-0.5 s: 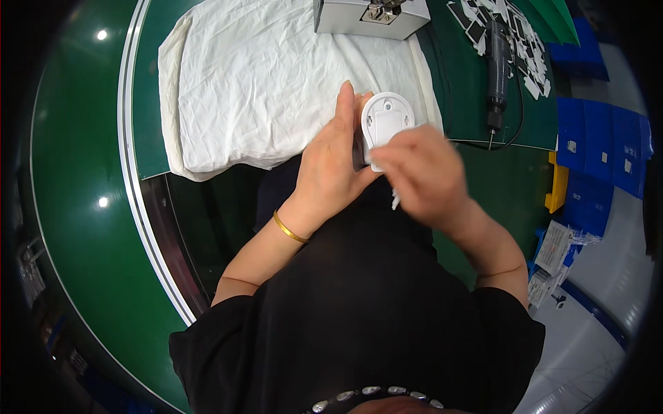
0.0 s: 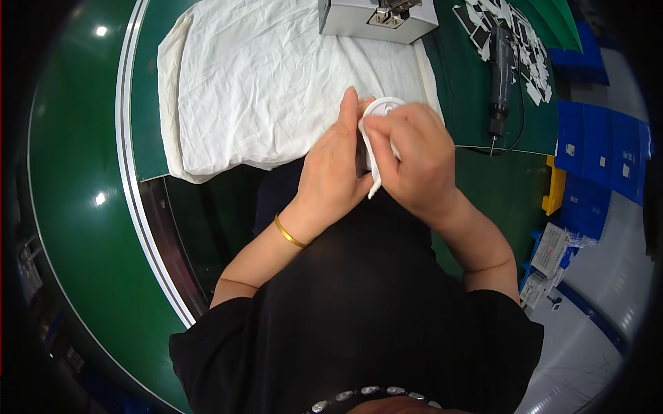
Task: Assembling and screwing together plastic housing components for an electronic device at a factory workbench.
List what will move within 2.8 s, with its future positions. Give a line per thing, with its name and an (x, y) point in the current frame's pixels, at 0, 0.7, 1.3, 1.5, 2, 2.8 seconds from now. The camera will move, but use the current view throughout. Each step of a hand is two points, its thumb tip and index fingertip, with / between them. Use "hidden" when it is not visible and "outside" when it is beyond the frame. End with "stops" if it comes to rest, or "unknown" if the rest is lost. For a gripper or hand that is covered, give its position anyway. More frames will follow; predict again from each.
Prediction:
small white wiping cloth: (374, 168) (417, 138) (437, 85) (443, 69) (455, 32) (455, 32)
left hand: (377, 167)/(351, 89) (382, 168)/(356, 91) (383, 167)/(353, 88) (384, 167)/(355, 89) (385, 169)/(345, 86) (393, 170)/(293, 66)
right hand: (381, 126)/(380, 121) (393, 98)/(390, 93) (400, 115)/(394, 109) (402, 159)/(401, 154) (493, 59)/(496, 45) (405, 188)/(408, 136)

